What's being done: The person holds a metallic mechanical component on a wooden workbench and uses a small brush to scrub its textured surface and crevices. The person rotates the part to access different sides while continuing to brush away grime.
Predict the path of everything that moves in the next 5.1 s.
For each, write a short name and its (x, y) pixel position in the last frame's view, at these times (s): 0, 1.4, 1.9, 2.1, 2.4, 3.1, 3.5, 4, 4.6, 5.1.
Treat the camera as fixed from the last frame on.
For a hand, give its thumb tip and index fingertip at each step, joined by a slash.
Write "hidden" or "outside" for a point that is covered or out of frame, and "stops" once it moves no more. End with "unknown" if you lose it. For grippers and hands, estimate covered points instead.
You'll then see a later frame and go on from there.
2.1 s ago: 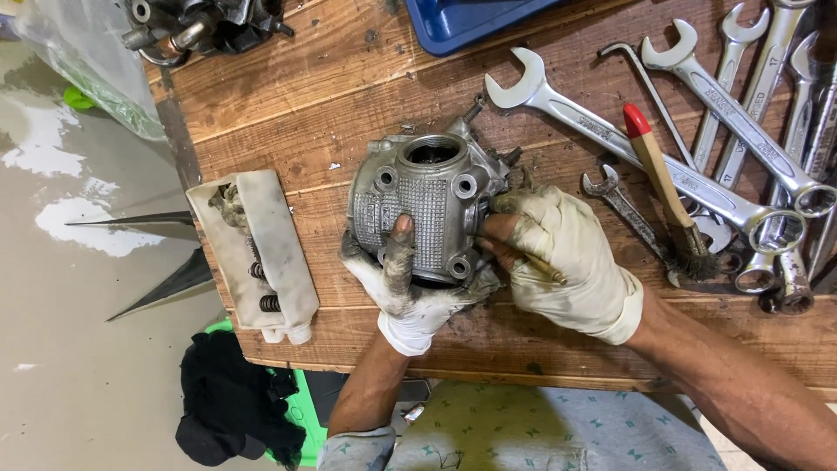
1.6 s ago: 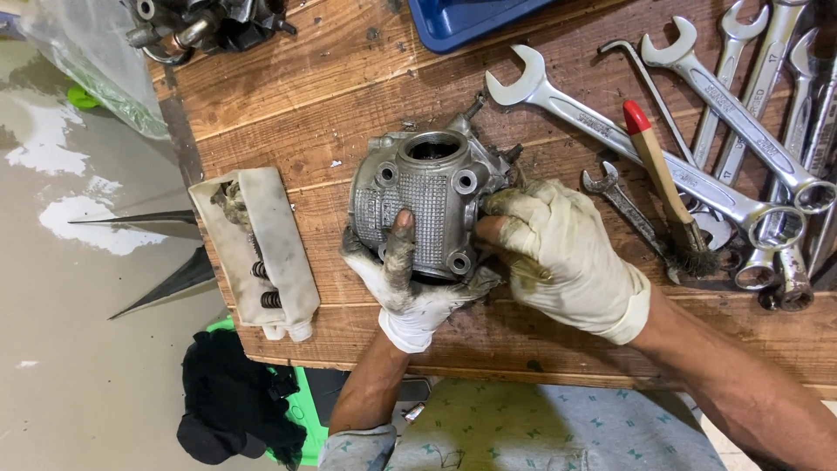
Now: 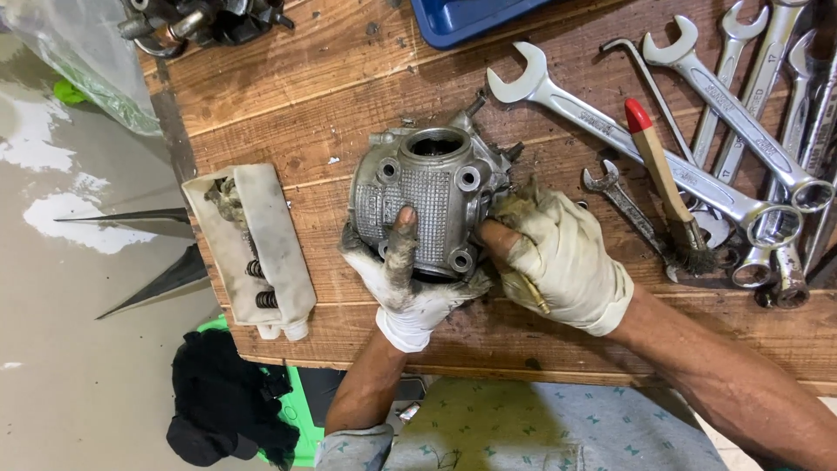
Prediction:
metal engine cylinder head: (430, 200) (406, 233) (392, 236) (395, 231) (400, 225) stops
small thin brush with brass-colored handle: (526, 285) (576, 268) (509, 255) (497, 241) (509, 275) (508, 253) (504, 244) (500, 253) (501, 259) (502, 250)
left hand: (497, 255)/(409, 216) (436, 302)/(387, 202) (430, 301)/(392, 209) (433, 296)/(396, 202) (435, 298)/(398, 198) (439, 296)/(402, 196) (438, 298)/(401, 198) (441, 302)/(402, 196) (441, 292)/(402, 197) (437, 286)/(403, 193)
right hand: (497, 256)/(485, 227) (494, 274)/(496, 255) (453, 260)/(457, 250) (463, 261)/(440, 252) (491, 249)/(451, 247) (493, 228)/(451, 231) (514, 233)/(453, 236) (510, 241)/(448, 236) (508, 244)/(451, 246) (495, 226)/(452, 240)

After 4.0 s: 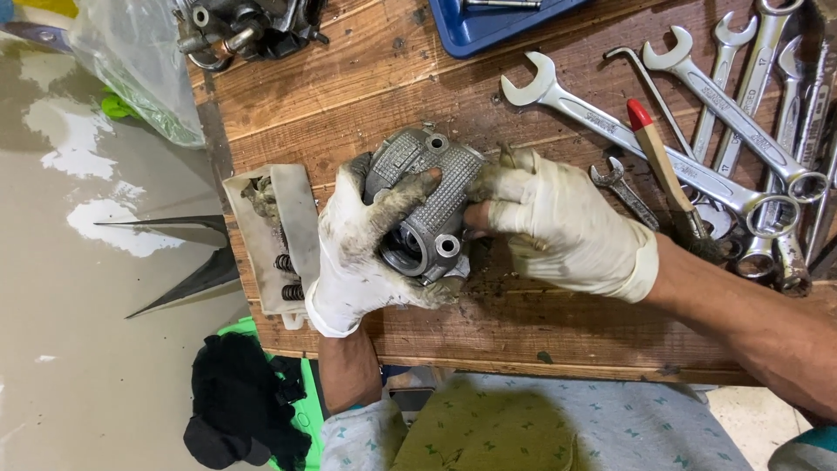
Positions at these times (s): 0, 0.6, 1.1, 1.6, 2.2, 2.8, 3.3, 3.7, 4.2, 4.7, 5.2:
right hand: (525, 226)/(467, 219) (523, 228)/(470, 228) (511, 211)/(471, 222) (525, 218)/(468, 220) (488, 218)/(468, 216) (499, 218)/(465, 222) (483, 218)/(464, 221) (504, 221)/(465, 224) (505, 229)/(469, 225) (488, 221)/(464, 220) (502, 218)/(466, 211)

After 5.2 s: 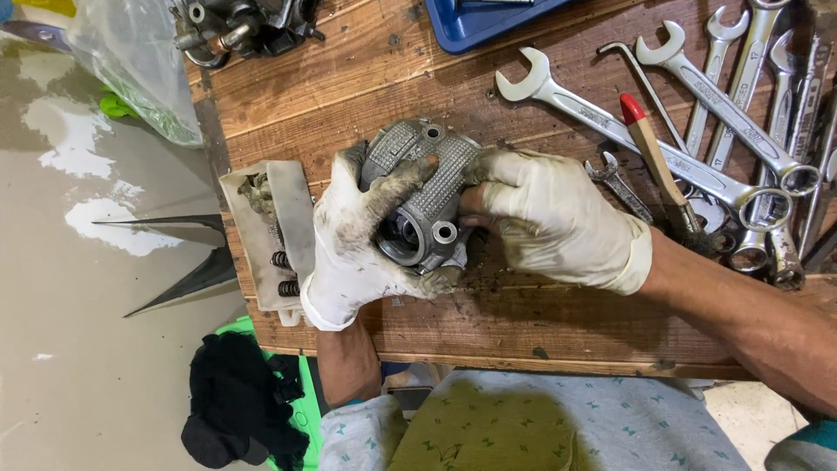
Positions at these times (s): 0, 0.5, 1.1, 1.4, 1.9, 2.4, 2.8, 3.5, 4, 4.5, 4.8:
small thin brush with brass-colored handle: (505, 221) (505, 228) (501, 230) (507, 219) (502, 225) (501, 225) (500, 224) (508, 215) (515, 207) (513, 246) (501, 275)
left hand: (454, 262)/(424, 164) (452, 257)/(425, 164) (457, 261)/(424, 167) (456, 258)/(424, 167) (453, 261)/(422, 168) (453, 263)/(424, 167) (456, 267)/(422, 167) (453, 267)/(422, 171) (464, 285)/(416, 179) (454, 275)/(409, 183) (457, 284)/(411, 184)
right hand: (495, 211)/(459, 204) (488, 216)/(463, 209) (478, 217)/(464, 215) (467, 216)/(464, 211) (469, 221)/(466, 219) (475, 220)/(464, 217) (488, 221)/(466, 219) (497, 228)/(463, 225) (462, 229)/(466, 220) (504, 233)/(454, 230) (491, 271)/(461, 241)

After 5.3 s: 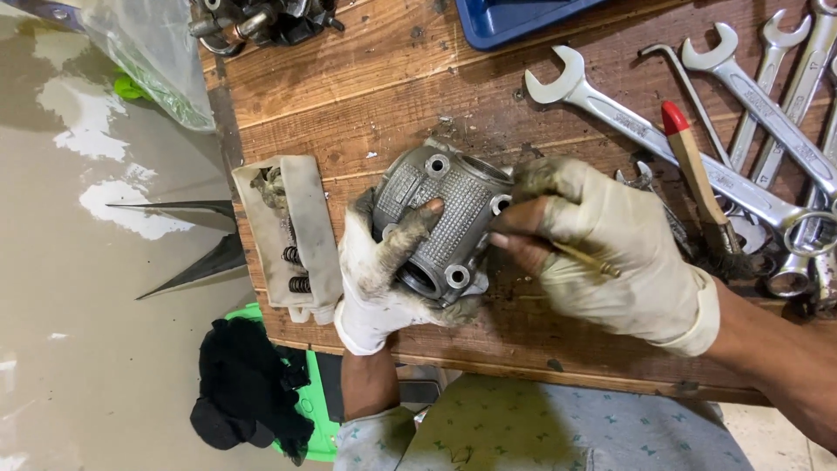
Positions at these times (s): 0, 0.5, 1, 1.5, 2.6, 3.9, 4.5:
metal engine cylinder head: (439, 221) (463, 233) (462, 235) (463, 237) (462, 237) (488, 202) (494, 233)
small thin brush with brass-colored handle: (569, 251) (593, 286) (547, 301) (536, 319) (562, 275) (668, 321) (615, 277)
left hand: (479, 295)/(430, 206) (505, 284)/(440, 242) (484, 275)/(440, 244) (501, 278)/(447, 250) (499, 286)/(440, 249) (447, 265)/(434, 217) (450, 264)/(448, 207)
right hand: (494, 240)/(503, 229) (532, 271)/(539, 268) (509, 275)/(510, 277) (509, 282)/(506, 280) (515, 251)/(523, 254) (603, 287)/(604, 281) (565, 249)/(566, 250)

